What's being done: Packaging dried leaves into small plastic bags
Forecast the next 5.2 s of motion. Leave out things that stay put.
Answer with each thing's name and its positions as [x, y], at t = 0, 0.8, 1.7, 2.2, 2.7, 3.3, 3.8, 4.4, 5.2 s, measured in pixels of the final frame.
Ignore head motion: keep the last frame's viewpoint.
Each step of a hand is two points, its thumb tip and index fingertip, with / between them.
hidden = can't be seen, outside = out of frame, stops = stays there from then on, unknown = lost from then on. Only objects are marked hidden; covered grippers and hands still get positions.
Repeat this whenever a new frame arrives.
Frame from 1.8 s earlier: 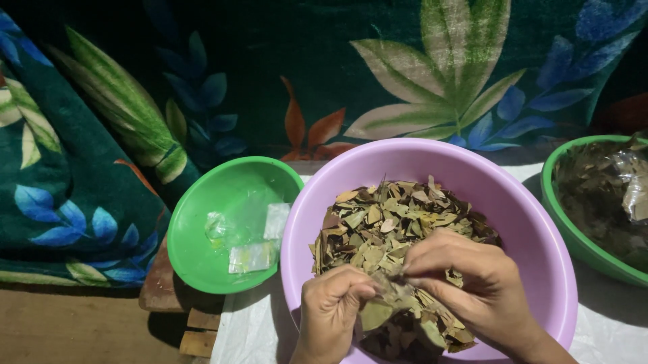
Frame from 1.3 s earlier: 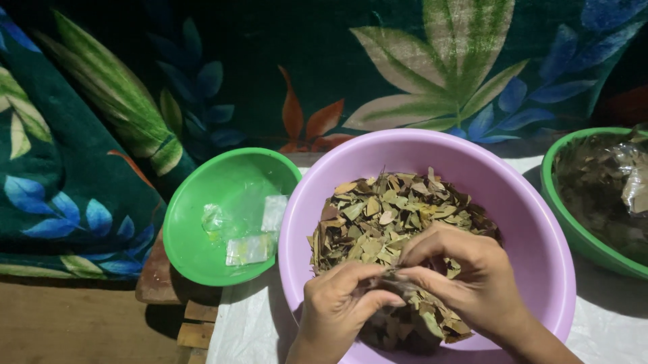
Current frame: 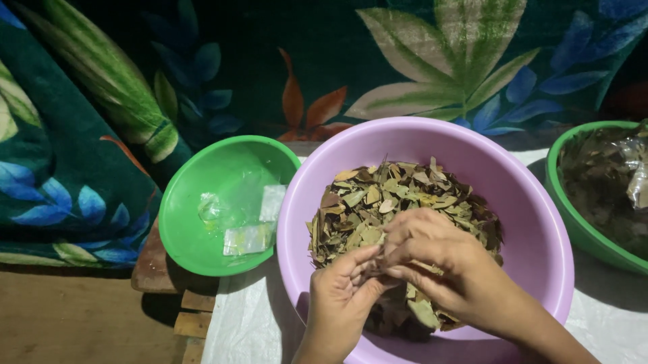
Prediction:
small clear plastic bag: [377, 273] [363, 278] [373, 288] [378, 283] [377, 276] [378, 289] [384, 286] [386, 288] [387, 297]
dried green leaf: hidden hidden [407, 236] [387, 252] [392, 247] [373, 273] [388, 256] [394, 252] [386, 261]
left hand: [395, 279]/[388, 246] [369, 283]/[351, 225] [384, 277]/[365, 227] [384, 274]/[383, 268] [380, 282]/[367, 242] [377, 281]/[382, 256] [380, 278]/[386, 242] [377, 284]/[380, 229] [386, 282]/[376, 226]
right hand: [390, 275]/[385, 272] [425, 330]/[437, 300] [409, 250]/[400, 237] [398, 250]/[399, 255] [403, 246]/[403, 248] [382, 277]/[381, 282] [399, 243]/[400, 247] [403, 238]/[406, 244] [395, 248]/[396, 249]

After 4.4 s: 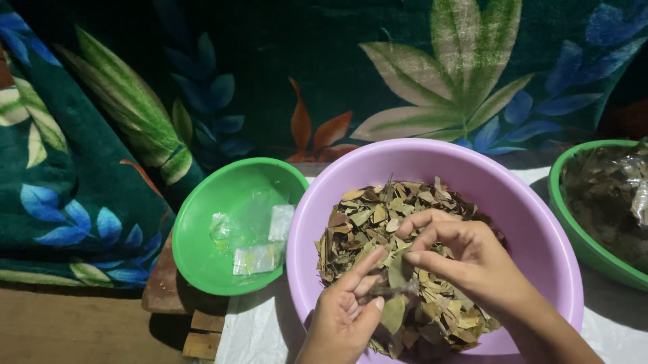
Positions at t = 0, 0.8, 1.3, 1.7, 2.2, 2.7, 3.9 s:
small clear plastic bag: [393, 306] [394, 316] [388, 323] [390, 322] [386, 314] [388, 319] [385, 305]
dried green leaf: [399, 270] [392, 279] [399, 268] [401, 268] [390, 288] hidden hidden
left hand: [384, 302]/[385, 247] [392, 301]/[382, 245] [378, 289]/[376, 248] [379, 291]/[371, 245] [376, 288]/[364, 247] [383, 282]/[372, 250] [395, 300]/[354, 229]
right hand: [407, 257]/[411, 262] [400, 266]/[401, 268] [410, 251]/[418, 260] [410, 252]/[419, 255] [398, 279]/[407, 283] [379, 302]/[380, 309] [392, 289]/[385, 298]

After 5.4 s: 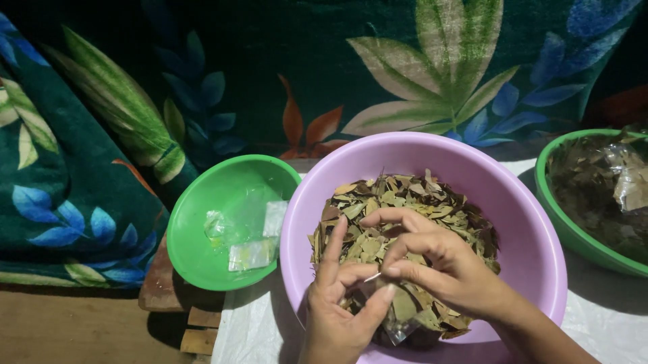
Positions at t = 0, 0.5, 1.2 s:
small clear plastic bag: [393, 308] [388, 308] [418, 314]
left hand: [392, 288]/[340, 219] [391, 292]/[340, 222] [386, 312]/[354, 250]
right hand: [386, 267]/[386, 279] [386, 270]/[385, 268] [436, 298]/[431, 300]

